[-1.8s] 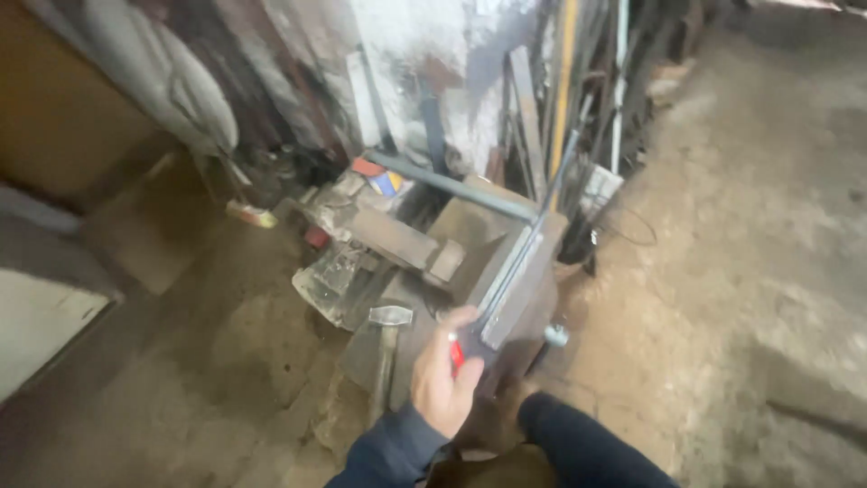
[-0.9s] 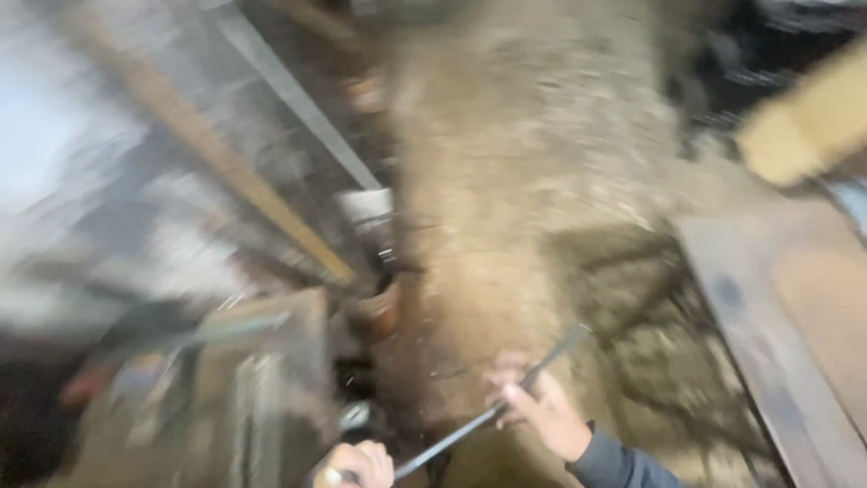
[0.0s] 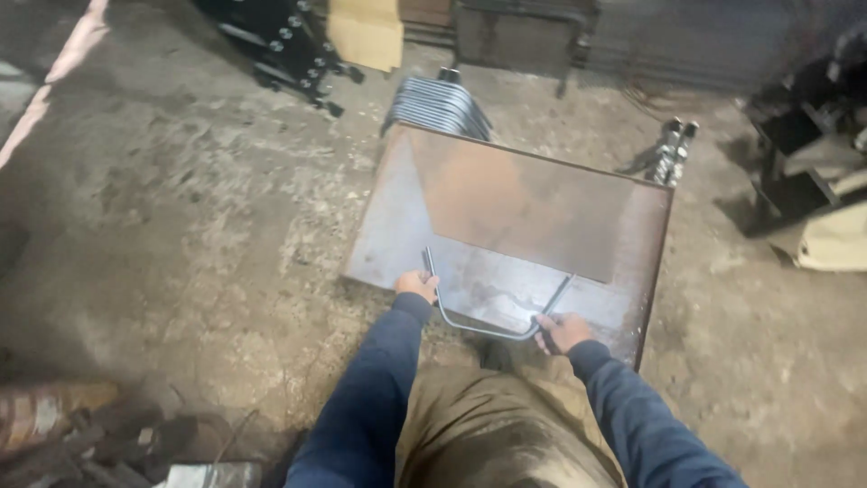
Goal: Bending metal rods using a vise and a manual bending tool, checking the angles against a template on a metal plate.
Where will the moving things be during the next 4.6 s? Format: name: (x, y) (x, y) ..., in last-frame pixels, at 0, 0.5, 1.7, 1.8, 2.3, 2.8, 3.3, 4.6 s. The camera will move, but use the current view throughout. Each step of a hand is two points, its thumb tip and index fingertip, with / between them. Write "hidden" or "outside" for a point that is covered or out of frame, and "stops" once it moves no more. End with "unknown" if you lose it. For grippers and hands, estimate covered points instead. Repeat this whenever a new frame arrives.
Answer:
U-shaped bent steel rod: (485, 331) (480, 302) (498, 282) (507, 251) (511, 224) (510, 221) (510, 223) (480, 71)
left hand: (437, 278)/(433, 281) (444, 260)/(426, 270) (456, 258)/(442, 263) (466, 227)/(448, 227) (474, 206)/(459, 214) (471, 204)/(462, 215) (472, 205)/(461, 215) (467, 73)/(463, 80)
right hand: (537, 315)/(539, 336) (530, 297)/(541, 316) (552, 274)/(562, 279) (560, 245)/(574, 256) (557, 224)/(564, 240) (556, 218)/(564, 232) (557, 222)/(563, 235) (546, 249)/(565, 257)

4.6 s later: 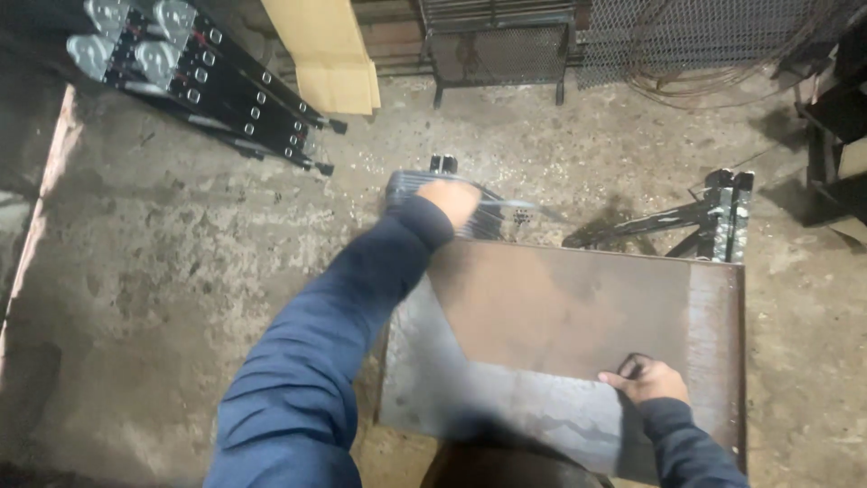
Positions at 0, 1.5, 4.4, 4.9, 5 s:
left hand: (470, 200)/(465, 204) (355, 334)/(349, 324) unknown
right hand: (601, 377)/(626, 379) (601, 375)/(624, 376) outside outside outside

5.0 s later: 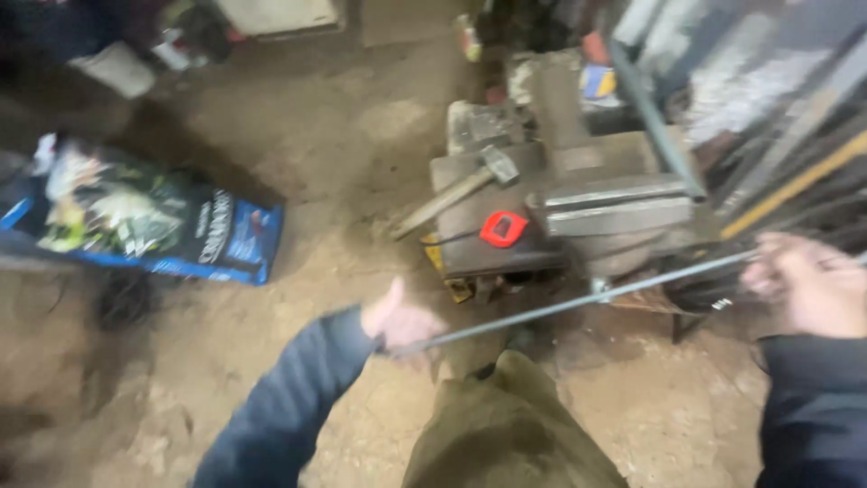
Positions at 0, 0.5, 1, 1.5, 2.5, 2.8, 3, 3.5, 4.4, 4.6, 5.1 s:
thin steel rod: (583, 301) (600, 223) (596, 222) (597, 211) (571, 212) (588, 210) stops
red tape measure: (503, 228) (503, 228) (503, 228) (503, 228) (503, 228) (503, 228) (503, 228) (500, 250) (365, 257) (378, 244) (384, 243)
left hand: (396, 284)/(443, 329) (446, 180)/(465, 240) (447, 196)/(460, 243) (455, 198)/(463, 241) (443, 164)/(470, 225) (426, 177)/(444, 206) (484, 248)/(492, 207) (502, 255)/(501, 216) (366, 257)/(374, 236) (376, 243)/(382, 227) (381, 244)/(386, 229)
right hand: (777, 253)/(766, 249) (789, 179)/(782, 183) (768, 192)/(762, 185) (546, 320)/(567, 306) (554, 352)/(559, 345) (523, 381)/(532, 372) (527, 351)/(541, 339) (540, 332)/(550, 305) (497, 245)/(489, 252) (504, 234)/(494, 247) (504, 233)/(495, 246)

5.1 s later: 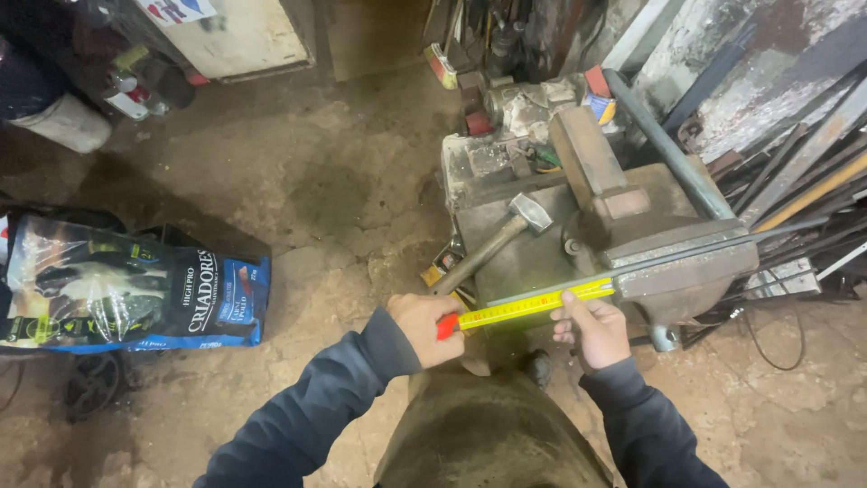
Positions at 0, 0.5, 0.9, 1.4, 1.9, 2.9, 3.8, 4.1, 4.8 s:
thin steel rod: (650, 263) (650, 263) (667, 261) (663, 263) (657, 266) (643, 267) stops
red tape measure: (447, 325) (541, 303) (523, 287) (523, 287) (523, 287) (536, 342) (433, 332) (442, 323) (503, 310)
steel vise handle: (616, 341) (616, 341) (612, 347) (714, 327) (697, 328) (643, 332) (643, 332) (643, 332) (609, 344)
left hand: (460, 337)/(459, 316) (552, 328)/(550, 293) (611, 282)/(601, 277) (614, 280)/(607, 278) (607, 282)/(598, 281) (535, 364)/(542, 313) (446, 341)/(452, 324) (455, 330)/(460, 314) (509, 323)/(501, 289)
right hand: (570, 298)/(560, 310) (564, 393)/(574, 387) (579, 354)/(581, 351) (743, 312)/(758, 303) (696, 328)/(720, 313) (561, 360)/(563, 340) (586, 296)/(575, 309) (588, 299)/(579, 313) (563, 366)/(575, 338)

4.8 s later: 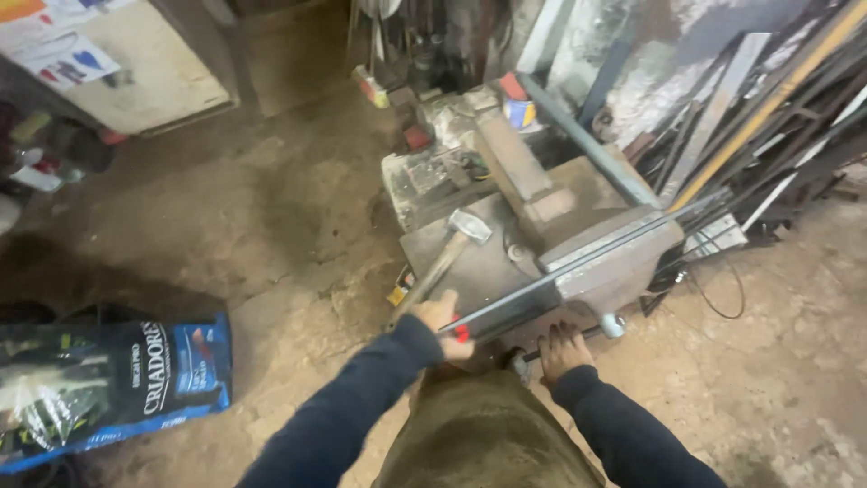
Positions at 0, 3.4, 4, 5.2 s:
red tape measure: (459, 333) (498, 293) stops
grey steel bending pipe: (588, 142) (321, 431) (399, 374) (507, 471)
right hand: (533, 369)/(538, 339) (323, 440)/(318, 436) (344, 425)/(340, 416) outside

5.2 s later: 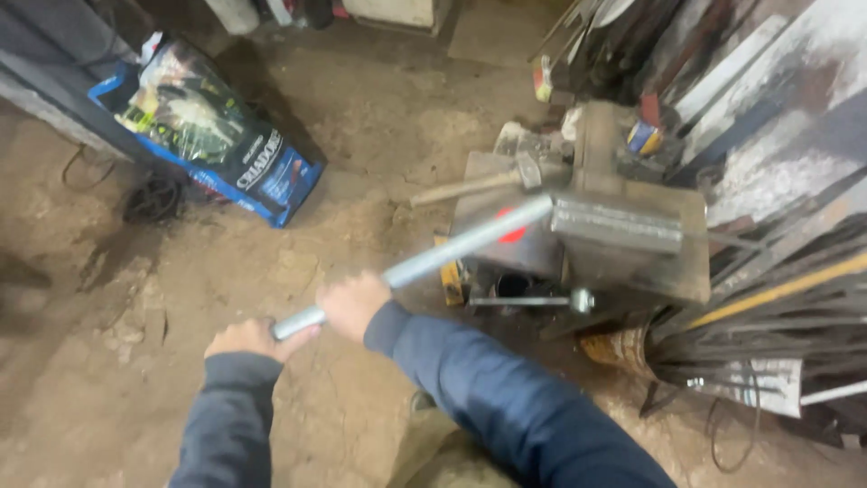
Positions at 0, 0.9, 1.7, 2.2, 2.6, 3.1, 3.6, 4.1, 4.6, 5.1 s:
thin steel rod: (596, 214) (596, 214) (596, 214) (596, 214) (596, 214) (596, 214) (598, 209) (603, 217) (621, 284) (645, 377)
grey steel bending pipe: (413, 268) (439, 314) (391, 424) (620, 322) (658, 255) (676, 183) (682, 171) stops
steel vise handle: (522, 301) (522, 301) (522, 301) (522, 301) (522, 301) (522, 301) (523, 295) (582, 305) (647, 315) hidden
left hand: (319, 332)/(275, 340) (368, 431)/(328, 457) unknown
right hand: (331, 308)/(336, 306) (382, 397)/(388, 395) (387, 424)/(390, 423) (655, 339)/(675, 323) (644, 351)/(656, 343) (670, 259)/(697, 254) (440, 285)/(447, 281) (551, 298)/(553, 303) (699, 355)/(718, 361) (675, 444)/(749, 482)

